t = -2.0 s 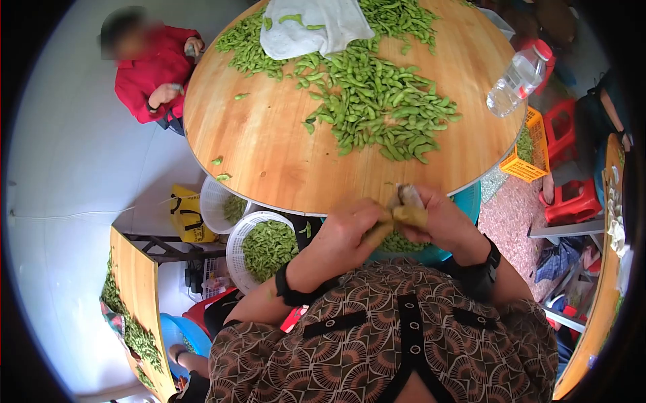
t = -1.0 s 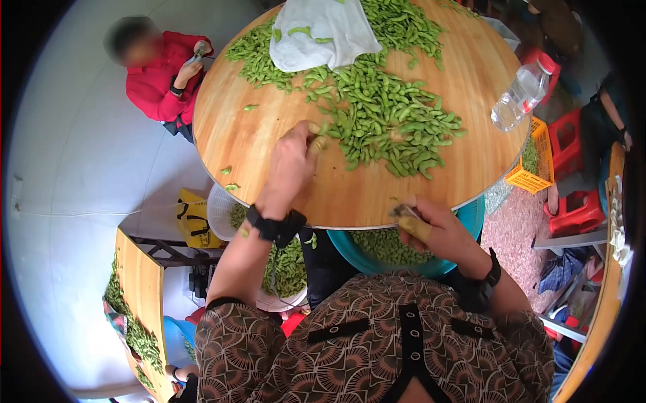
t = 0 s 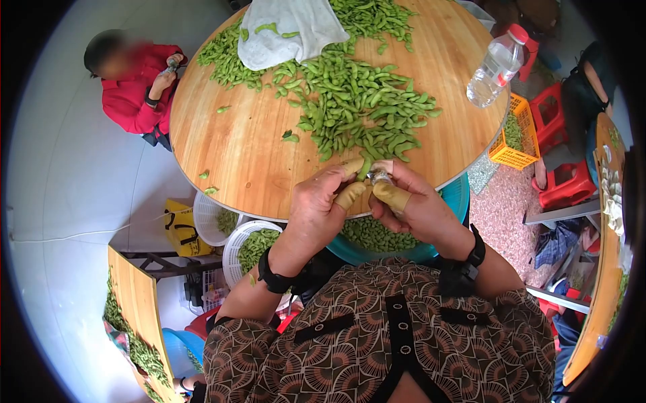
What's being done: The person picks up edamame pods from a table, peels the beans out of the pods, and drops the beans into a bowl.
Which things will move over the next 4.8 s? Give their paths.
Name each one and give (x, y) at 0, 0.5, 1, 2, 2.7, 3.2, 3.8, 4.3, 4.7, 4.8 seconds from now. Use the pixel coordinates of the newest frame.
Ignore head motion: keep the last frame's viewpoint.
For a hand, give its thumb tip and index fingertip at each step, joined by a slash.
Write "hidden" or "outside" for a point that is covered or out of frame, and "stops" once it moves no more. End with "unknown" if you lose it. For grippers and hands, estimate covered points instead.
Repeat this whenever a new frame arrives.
small metal peeling tool: (380, 176) (382, 179) (382, 179) (386, 184) (413, 197) (404, 195) (408, 205) (417, 224) (396, 220) (397, 219)
green edamame pod: (364, 168) (367, 172) (365, 171) (371, 180) (382, 199) (389, 213) (354, 208) hidden hidden hidden
left hand: (359, 188)/(360, 164) (361, 191)/(364, 167) (361, 190)/(361, 166) (354, 181)/(364, 178) (370, 208)/(376, 199) (379, 222)/(382, 208) (345, 217)/(350, 202) (331, 210)/(302, 168) (303, 136)/(301, 122) (304, 137)/(303, 125)
right hand: (378, 186)/(364, 173) (379, 188)/(367, 172) (379, 187)/(365, 174) (382, 190)/(371, 185) (396, 210)/(395, 198) (391, 215)/(392, 206) (400, 219)/(398, 215) (411, 239)/(408, 236) (393, 235)/(386, 233) (393, 235)/(386, 233)

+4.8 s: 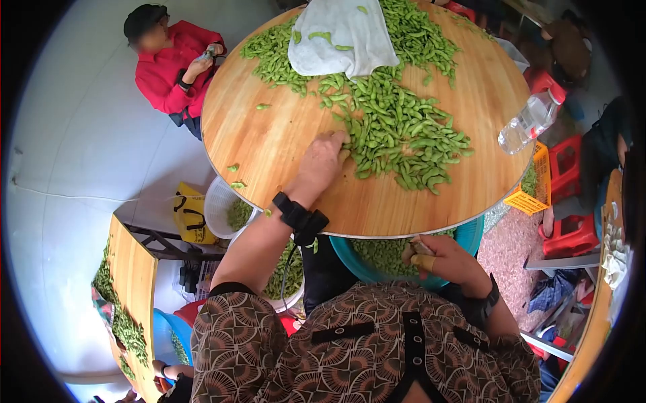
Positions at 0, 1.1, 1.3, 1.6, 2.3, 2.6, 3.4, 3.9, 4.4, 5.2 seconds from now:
small metal peeling tool: (421, 247) (415, 227) (415, 229) (419, 234) (422, 231) (419, 221) (415, 226) (411, 214) (412, 224) (414, 236)
green edamame pod: (346, 147) (398, 220) (397, 222) (402, 233) (411, 229) (394, 225) hidden hidden hidden hidden
green edamame pod: hidden hidden hidden hidden hidden hidden (347, 165) (388, 207) (392, 218) (405, 242)
left hand: (345, 153)/(346, 140) (385, 221)/(389, 217) (385, 225)/(387, 220) (390, 238)/(393, 231) (390, 245)/(404, 234) (382, 242)/(397, 229) (343, 173)/(337, 168) (377, 213)/(383, 204) (380, 227)/(387, 218) (380, 255)/(397, 245)
right hand: (415, 261)/(409, 258) (423, 242)/(403, 219) (416, 245)/(402, 224) (416, 240)/(413, 226) (413, 233)/(412, 225) (417, 230)/(412, 227) (414, 244)/(407, 235) (408, 226)/(399, 206) (408, 237)/(403, 217) (411, 248)/(400, 250)

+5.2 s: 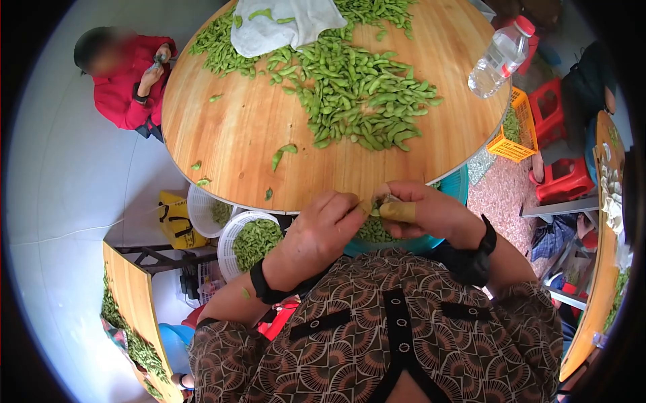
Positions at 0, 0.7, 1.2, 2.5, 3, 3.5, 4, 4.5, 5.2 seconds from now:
small metal peeling tool: (384, 200) (395, 187) (392, 204) (395, 197) (393, 221) (398, 214) (394, 210) (401, 200) (392, 156)
green edamame pod: (374, 210) (388, 203) (376, 184) (386, 199) hidden hidden hidden hidden hidden
left hand: (349, 228)/(365, 214) (378, 214)/(379, 201) (364, 197)/(369, 183) (372, 201)/(376, 189) (299, 159)/(294, 146) (344, 151)/(348, 143) (286, 155)/(284, 147) (361, 145)/(360, 136) (319, 149)/(315, 139)
right hand: (382, 215)/(371, 218) (391, 206)/(386, 205) (388, 214)/(377, 213) (383, 210)/(378, 200) (389, 233)/(385, 229) (393, 226)/(384, 218) (394, 220)/(385, 212) (398, 211)/(392, 205) (392, 164)/(383, 163)

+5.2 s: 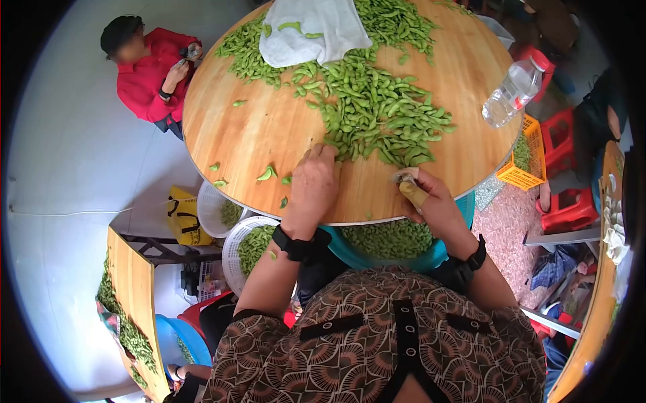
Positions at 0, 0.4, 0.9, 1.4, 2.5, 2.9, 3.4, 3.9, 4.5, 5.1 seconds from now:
small metal peeling tool: (405, 178) (395, 197) (402, 221) (408, 210) (404, 234) (361, 216) (381, 224) (394, 224) (376, 191) (395, 199)
green edamame pod: (334, 156) (378, 193) (393, 220) (397, 213) hidden hidden hidden hidden hidden hidden
green edamame pod: hidden hidden hidden hidden hidden hidden hidden hidden (345, 156) (386, 201)
left hand: (337, 165)/(334, 154) (364, 199)/(368, 187) (383, 225)/(384, 217) (384, 226)/(390, 212) (331, 186)/(321, 169) (327, 185)/(300, 157) (294, 105)/(295, 89) (312, 125)/(311, 121) (336, 148)/(337, 151) (373, 207)/(379, 189)
right hand: (404, 185)/(396, 184) (394, 205)/(386, 199) (406, 231)/(400, 212) (403, 219)/(399, 213) (401, 244)/(400, 236) (360, 220)/(363, 211) (384, 230)/(376, 232) (394, 232)/(385, 234) (377, 196)/(368, 201) (390, 208)/(378, 196)

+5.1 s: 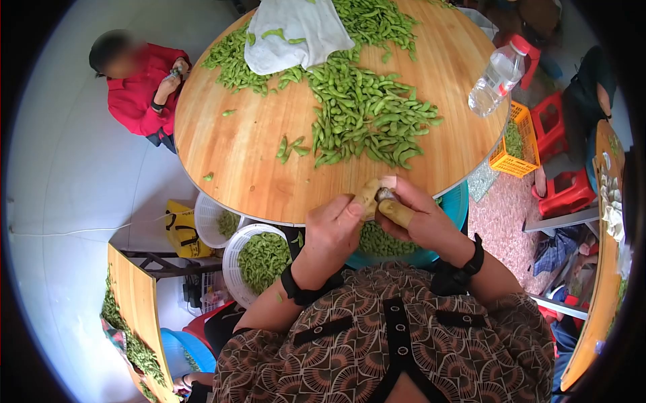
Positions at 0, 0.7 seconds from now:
right hand: (380, 203)/(368, 192) (383, 204)/(376, 208)

